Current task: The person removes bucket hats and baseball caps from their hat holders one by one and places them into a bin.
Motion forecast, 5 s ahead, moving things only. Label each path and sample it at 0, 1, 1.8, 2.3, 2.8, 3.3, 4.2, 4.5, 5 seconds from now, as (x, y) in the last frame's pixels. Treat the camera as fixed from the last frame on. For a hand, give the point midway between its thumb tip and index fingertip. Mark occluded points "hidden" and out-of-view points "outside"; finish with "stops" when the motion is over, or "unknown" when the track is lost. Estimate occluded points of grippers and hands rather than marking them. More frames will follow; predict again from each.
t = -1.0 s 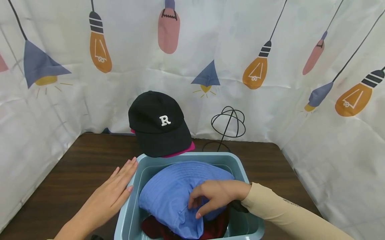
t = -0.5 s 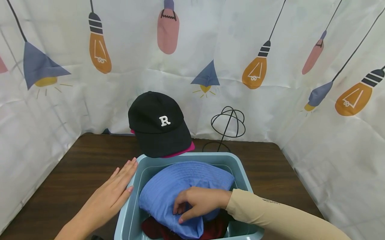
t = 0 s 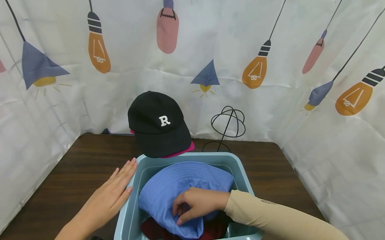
right hand: (170, 223) (200, 228) (189, 202) (185, 186) (183, 171) (178, 159) (170, 136) (168, 130) (163, 125)

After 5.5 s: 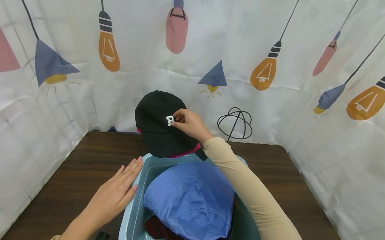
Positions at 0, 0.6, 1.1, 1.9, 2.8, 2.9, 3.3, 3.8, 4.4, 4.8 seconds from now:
black baseball cap with white R: (165, 123) (165, 124) (165, 123) (166, 122) (165, 115) (162, 114) (154, 115) (160, 116) (168, 117) (171, 117)
right hand: (166, 121) (164, 121) (165, 122) (167, 119) (169, 110) (167, 110) (161, 111) (171, 108) (184, 108) (188, 109)

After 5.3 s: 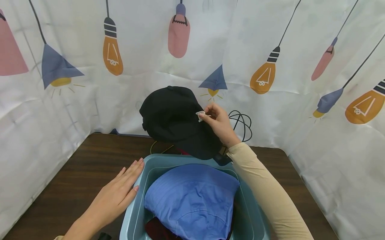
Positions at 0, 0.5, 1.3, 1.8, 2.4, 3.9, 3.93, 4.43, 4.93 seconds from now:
black baseball cap with white R: (178, 121) (188, 124) (199, 143) (199, 181) (187, 201) (185, 203) stops
right hand: (196, 114) (209, 117) (217, 133) (214, 162) (199, 182) (191, 187) (190, 186) (189, 190) (184, 195)

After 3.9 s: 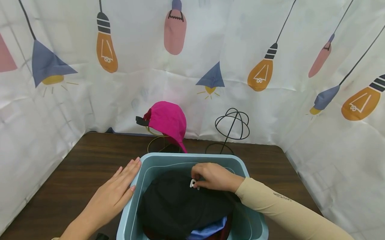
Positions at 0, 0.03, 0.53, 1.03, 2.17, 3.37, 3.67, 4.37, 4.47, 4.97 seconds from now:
right hand: (188, 186) (188, 186) (187, 189) (182, 195) (182, 196) (184, 148) (186, 137) (182, 123) (181, 122) (180, 119)

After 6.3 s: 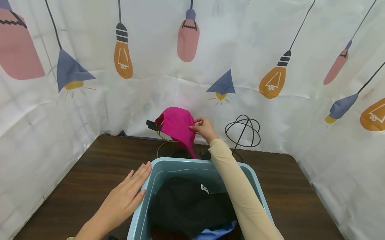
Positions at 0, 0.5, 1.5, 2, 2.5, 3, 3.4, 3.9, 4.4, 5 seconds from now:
pink baseball cap: (179, 127) (181, 126) (186, 116) (196, 112) (202, 110) (205, 117) (209, 126) (214, 141) (210, 159) (197, 189)
right hand: (185, 124) (189, 123) (195, 106) (209, 105) (214, 99) (220, 106) (225, 117) (232, 126) (232, 140) (209, 181)

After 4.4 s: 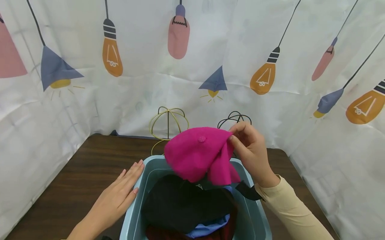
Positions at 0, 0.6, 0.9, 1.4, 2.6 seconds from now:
pink baseball cap: (201, 155) (187, 185) (183, 205) (189, 203) hidden
right hand: (223, 137) (200, 178) (197, 207) (200, 203) unknown

